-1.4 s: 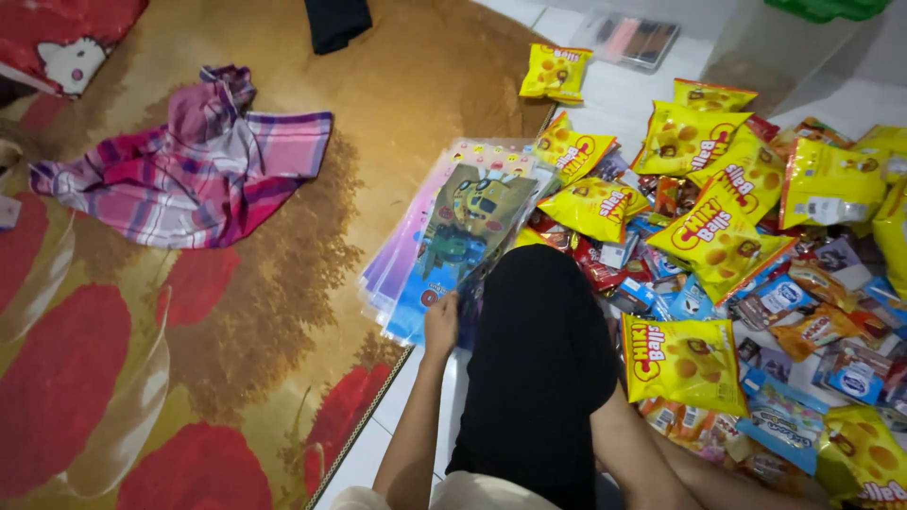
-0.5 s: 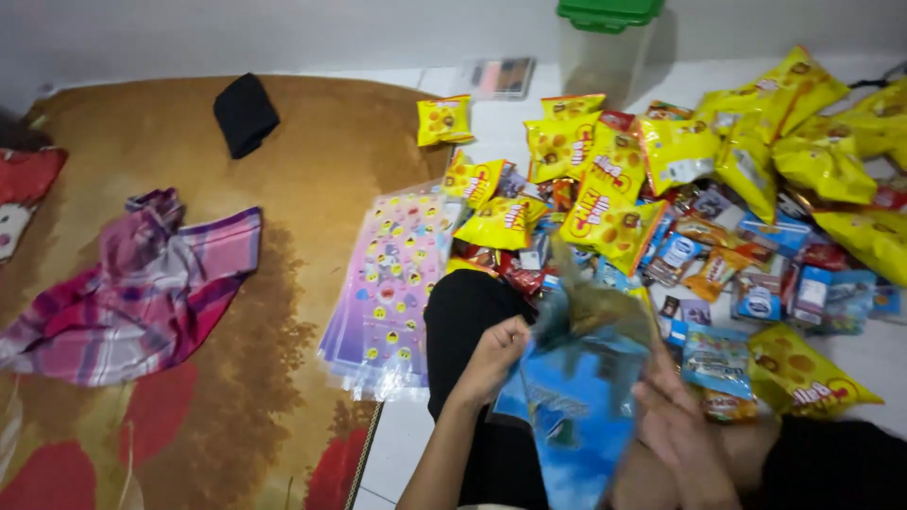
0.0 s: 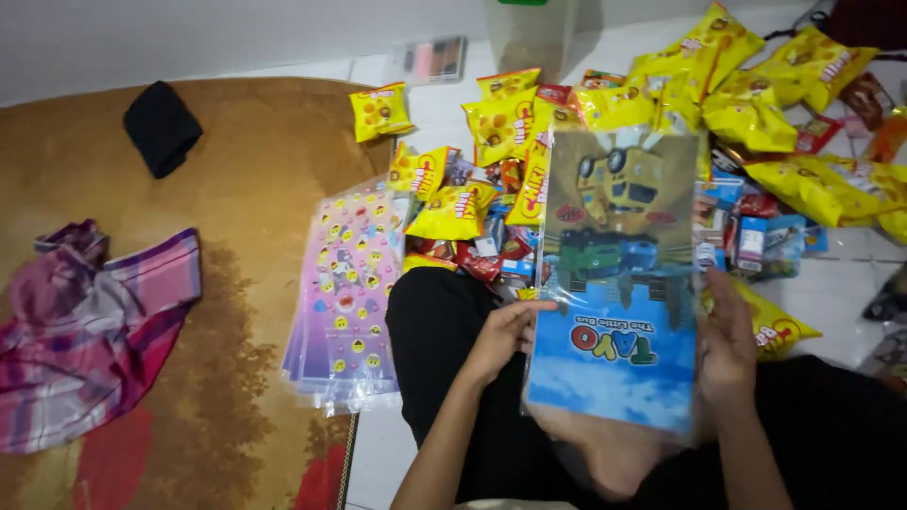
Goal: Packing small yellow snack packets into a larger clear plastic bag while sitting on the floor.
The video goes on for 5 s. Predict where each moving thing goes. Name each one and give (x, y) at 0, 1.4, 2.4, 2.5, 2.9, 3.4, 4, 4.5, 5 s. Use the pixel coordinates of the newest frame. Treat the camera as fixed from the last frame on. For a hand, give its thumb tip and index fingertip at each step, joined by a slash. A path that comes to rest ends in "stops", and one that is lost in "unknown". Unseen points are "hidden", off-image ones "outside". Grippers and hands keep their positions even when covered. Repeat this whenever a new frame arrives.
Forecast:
blue Tayo bus plastic bag: (618, 280) (606, 246) (640, 261) (638, 262) (604, 224) (612, 205) (601, 225) (564, 218) (549, 215)
small blue milk carton: (708, 252) (708, 252) (708, 252) (708, 252) (708, 252) (721, 234) (741, 271) (550, 299) (547, 283)
left hand: (531, 308)/(552, 305) (548, 303)/(549, 301) (589, 359)/(591, 317) (598, 362)/(600, 342) (546, 317)/(579, 316) (554, 279)/(564, 280) (537, 300)/(565, 260) (520, 315)/(535, 286) (505, 289)/(515, 261)
right hand: (695, 330)/(721, 273) (638, 334)/(633, 333) (633, 340)/(644, 332) (631, 341)/(644, 333) (615, 321)/(618, 294) (677, 263)/(713, 235) (720, 279)/(723, 235) (569, 318)/(554, 278) (564, 297)/(545, 254)

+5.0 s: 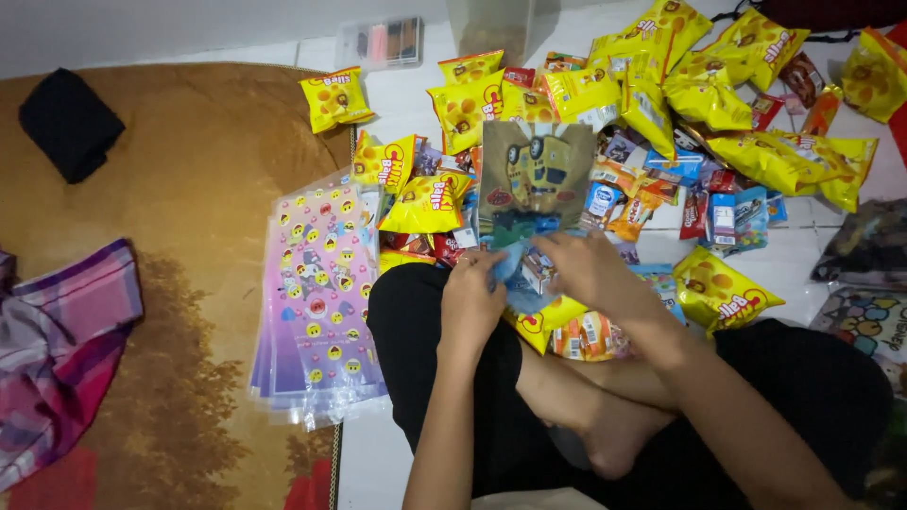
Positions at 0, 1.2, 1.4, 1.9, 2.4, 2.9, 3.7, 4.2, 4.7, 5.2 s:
blue Tayo bus plastic bag: (536, 205) (526, 195) (526, 195) (525, 193) (530, 190) (533, 188) (533, 193) (535, 193) (534, 189) (536, 183)
small blue milk carton: (533, 273) (555, 257) (555, 257) (555, 257) (555, 257) (555, 257) (555, 257) hidden hidden hidden
red snack packet: hidden (634, 251) (546, 283) (540, 255) (560, 272) stops
orange snack packet: (632, 214) (632, 214) (632, 214) (632, 214) (639, 219) (652, 203) (556, 276) (545, 262) (543, 243) (543, 243)
left hand: (497, 284)/(505, 255) (500, 257)/(507, 236) (498, 262)/(506, 236) (502, 265)/(511, 235) (513, 262)/(518, 239) (517, 261)/(522, 238) (515, 259)/(522, 238) stops
right hand: (553, 287)/(532, 245) (667, 254)/(680, 248) (584, 285)/(579, 282) (591, 268)/(552, 247) (631, 222)/(663, 218) (633, 211)/(672, 204) (561, 287)/(567, 275) (537, 269)/(527, 264) (655, 212)/(649, 186) (645, 211)/(663, 203)

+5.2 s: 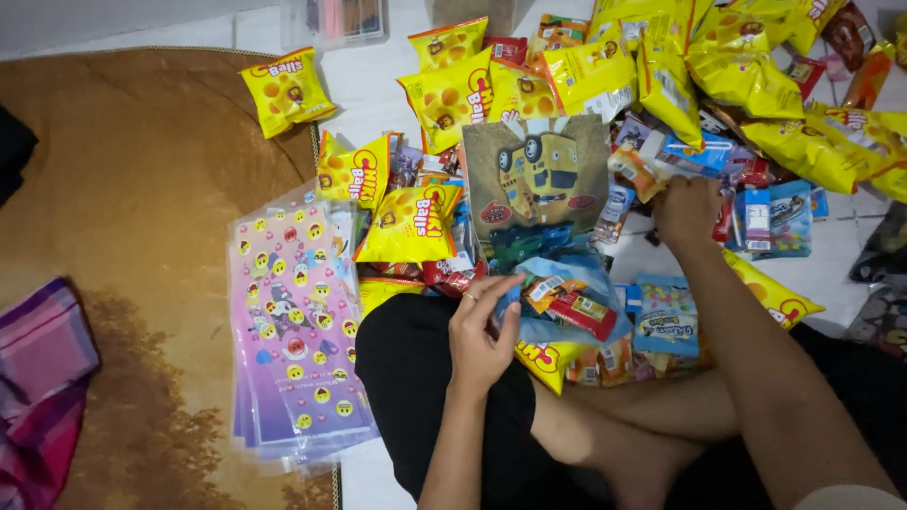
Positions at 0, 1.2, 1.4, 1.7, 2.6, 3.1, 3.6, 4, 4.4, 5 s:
blue Tayo bus plastic bag: (539, 213) (543, 221) (538, 220) (535, 220) (545, 222) (563, 213) (558, 205) (548, 203) (561, 209) (559, 221)
small dark candy: hidden (653, 225) (653, 225) (645, 215) (596, 320) hidden hidden hidden hidden hidden
small pink candy: hidden hidden hidden hidden hidden hidden hidden (598, 151) (625, 307) (567, 318)
left hand: (514, 303)/(524, 277) (531, 322)/(538, 289) (522, 320)/(537, 289) (521, 315)/(539, 298) (525, 315)/(538, 300) (533, 317)/(546, 301) (525, 307)/(528, 289) (516, 300)/(518, 286) (533, 312)/(539, 293) (536, 318)/(544, 296)
right hand: (654, 200)/(675, 190) (568, 295)/(548, 284) (577, 289)/(556, 286) (657, 229)/(651, 216) (597, 324)/(600, 307) (639, 283)/(627, 267) (594, 169)/(584, 141) (599, 158)/(589, 157) (638, 301)/(637, 293) (572, 329)/(561, 325)

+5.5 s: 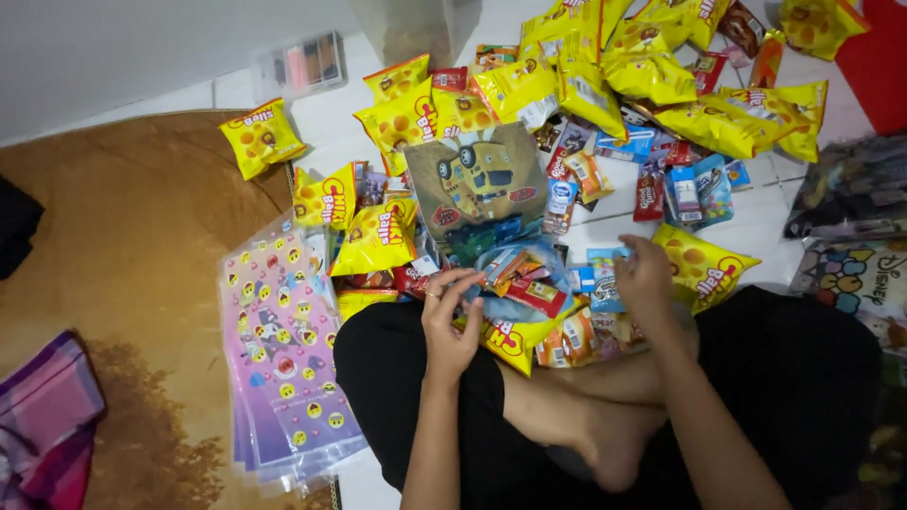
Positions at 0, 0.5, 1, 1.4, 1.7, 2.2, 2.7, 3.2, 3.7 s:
blue Tayo bus plastic bag: (482, 210) (481, 210) (484, 203) (488, 197) (486, 207) (472, 211) (459, 212) (472, 211) (478, 207)
yellow Chiki Balls packet: (717, 126) (717, 126) (717, 126) (728, 113) (737, 107) (574, 299) (566, 278) (541, 282) (542, 289)
left hand: (477, 296)/(483, 274) (477, 293)/(484, 271) (478, 293)/(486, 276) (477, 285)/(484, 269) (472, 286)/(480, 269) (473, 297)/(476, 277) (466, 299)/(470, 277) (459, 317)/(468, 306) (458, 301)/(439, 291)
right hand: (616, 254)/(622, 237) (655, 213)/(680, 181) (723, 153)/(725, 105) (701, 118)/(709, 87) (745, 113)/(747, 109) (588, 236)/(602, 209) (592, 279)/(585, 260) (555, 288)/(555, 259) (573, 287)/(561, 259)

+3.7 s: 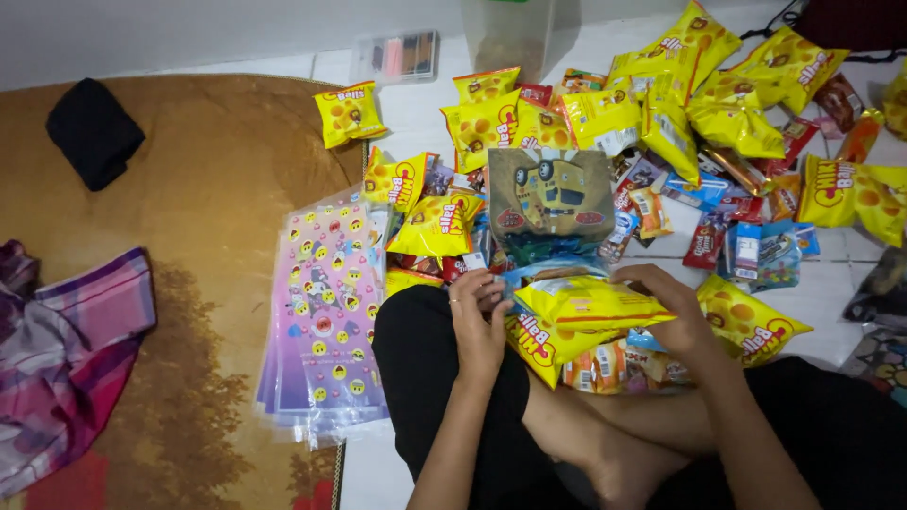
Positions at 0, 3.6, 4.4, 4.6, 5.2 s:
clear emoji-print plastic bag: (333, 305) (342, 302) (327, 316) (444, 328) (716, 419)
left hand: (509, 297)/(494, 282) (407, 367)/(367, 339) (314, 350)/(337, 319) (403, 328)/(444, 302) (579, 385)/(537, 316)

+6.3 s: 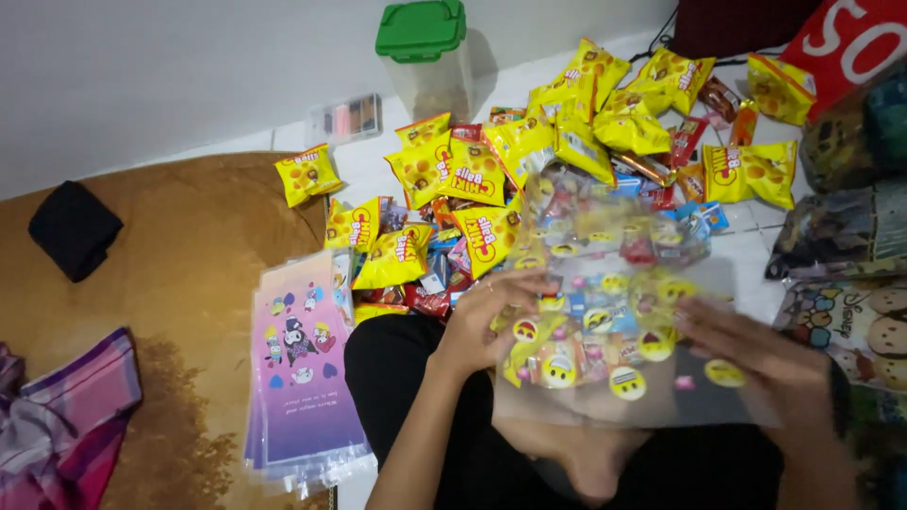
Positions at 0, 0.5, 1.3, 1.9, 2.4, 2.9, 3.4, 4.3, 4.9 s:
clear emoji-print plastic bag: (616, 312) (592, 266) (608, 275) (603, 273) (590, 267) (587, 256) (609, 257) (616, 268) (623, 253)
small blue and white milk carton: hidden hidden (474, 296) (474, 296) (465, 298) (515, 275) (565, 292) (631, 313) hidden
orange and white snack packet: hidden (547, 366) (547, 366) (547, 366) (547, 366) (547, 366) (549, 361) (553, 351) (634, 322)
left hand: (529, 311)/(532, 314) (539, 312)/(535, 313) (561, 318)/(570, 318) (548, 324)/(579, 298) (470, 314)/(474, 285) (515, 294)/(508, 257) (627, 310)/(640, 293) (544, 351)/(548, 331) (629, 331)/(614, 314)
right hand: (726, 365)/(685, 328) (633, 324)/(641, 323) (631, 336)/(650, 325) (636, 342)/(628, 322) (639, 345)/(631, 298) (624, 341)/(622, 299) (645, 347)/(643, 298) (656, 317)/(651, 267) (650, 327)/(656, 276)

